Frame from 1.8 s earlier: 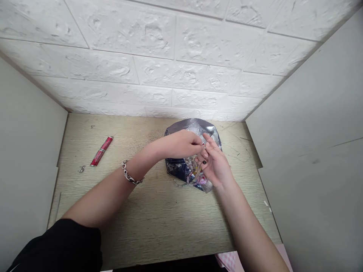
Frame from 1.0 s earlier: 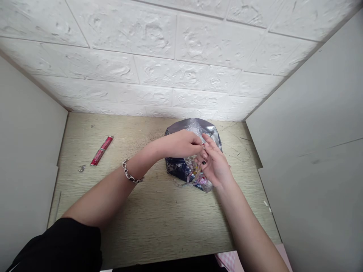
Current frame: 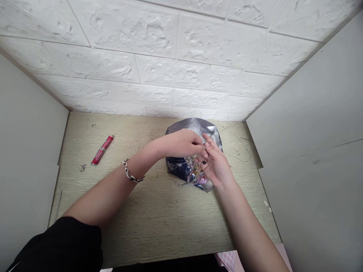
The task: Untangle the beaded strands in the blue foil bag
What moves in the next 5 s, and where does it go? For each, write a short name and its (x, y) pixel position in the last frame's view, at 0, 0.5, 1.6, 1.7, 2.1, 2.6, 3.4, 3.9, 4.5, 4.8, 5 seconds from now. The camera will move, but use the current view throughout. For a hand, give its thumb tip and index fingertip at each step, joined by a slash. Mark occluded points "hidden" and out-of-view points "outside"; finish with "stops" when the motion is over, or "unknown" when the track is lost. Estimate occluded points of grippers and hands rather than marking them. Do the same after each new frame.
left hand: (201, 149)/(195, 158) (203, 149)/(198, 158) (204, 146)/(198, 156) (203, 145)/(197, 153) (203, 145)/(197, 151) (200, 144)/(192, 150) (204, 138)/(193, 150) (200, 148)/(196, 151) (201, 146)/(193, 152) (204, 146)/(199, 152) (205, 148)/(197, 153)
right hand: (205, 143)/(203, 135) (204, 142)/(202, 135) (206, 141)/(206, 134) (206, 141)/(207, 134) (210, 148)/(204, 142) (209, 148)/(202, 143) (201, 148)/(198, 144) (201, 147)/(199, 143) (201, 147)/(198, 146) stops

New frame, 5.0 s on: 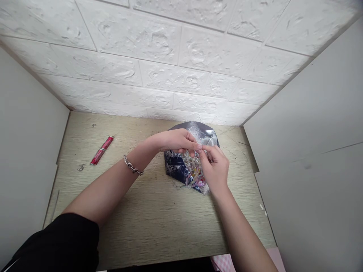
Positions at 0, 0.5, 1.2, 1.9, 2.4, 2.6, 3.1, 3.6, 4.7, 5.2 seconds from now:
right hand: (201, 151)/(197, 151) (209, 144)/(205, 141) (207, 146)/(209, 143) (207, 147)/(207, 144) (206, 148)/(207, 144) (205, 148)/(207, 144) (205, 148)/(205, 145) (204, 149)/(204, 145) (201, 151)/(206, 142) (211, 148)/(210, 149)

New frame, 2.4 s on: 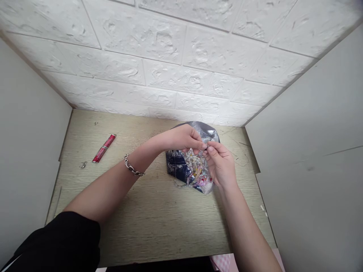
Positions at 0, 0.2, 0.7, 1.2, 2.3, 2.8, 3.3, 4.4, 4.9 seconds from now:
left hand: (207, 148)/(200, 154) (207, 148)/(199, 154) (206, 150)/(198, 155) (205, 150)/(196, 154) (204, 149)/(198, 155) (205, 152)/(203, 156) (213, 136)/(213, 152) (207, 131)/(206, 138) (209, 133)/(208, 141)
right hand: (208, 148)/(209, 143) (208, 148)/(209, 144) (207, 148)/(207, 144) (206, 148)/(206, 144) (204, 151)/(208, 142) (213, 148)/(212, 148) (229, 144)/(225, 146) (215, 154)/(210, 158) (213, 155)/(209, 158)

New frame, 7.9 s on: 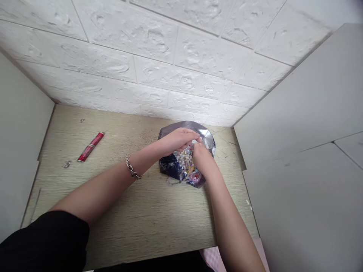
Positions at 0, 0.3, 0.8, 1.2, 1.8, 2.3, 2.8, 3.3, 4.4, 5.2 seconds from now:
left hand: (200, 136)/(199, 143) (200, 137)/(199, 144) (199, 148)/(197, 154) (197, 145)/(191, 146) (198, 146)/(190, 146) (201, 146)/(198, 154) (203, 146)/(198, 155) (202, 146)/(198, 152) (199, 148)/(198, 155) (200, 147)/(196, 154)
right hand: (198, 151)/(193, 149) (197, 148)/(194, 147) (203, 141)/(202, 143) (203, 142)/(203, 143) (201, 143)/(201, 145) (200, 143)/(199, 146) (200, 144)/(200, 146) (201, 143)/(201, 145) (203, 142)/(200, 143) (199, 143)/(199, 144)

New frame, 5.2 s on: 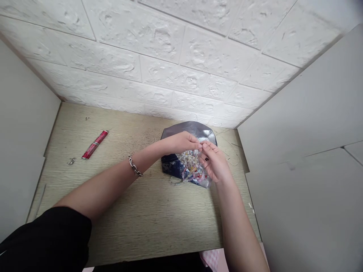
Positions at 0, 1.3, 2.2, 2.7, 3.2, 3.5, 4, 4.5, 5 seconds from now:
right hand: (203, 144)/(202, 144) (206, 146)/(210, 139) (204, 146)/(206, 132) (206, 146)/(206, 133) (218, 141)/(215, 140) (209, 142)/(210, 144) (209, 141)/(209, 144) (212, 139)/(206, 147) (209, 141)/(205, 147)

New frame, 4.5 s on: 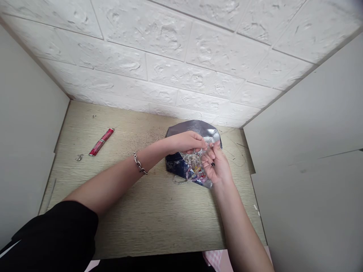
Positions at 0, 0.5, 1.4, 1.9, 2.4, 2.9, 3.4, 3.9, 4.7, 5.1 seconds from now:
right hand: (218, 138)/(211, 146) (215, 140)/(210, 146) (213, 141)/(209, 145) (213, 142)/(208, 145) (210, 143)/(208, 147) (208, 144)/(207, 144) (224, 139)/(212, 140) (211, 144)/(207, 144) stops

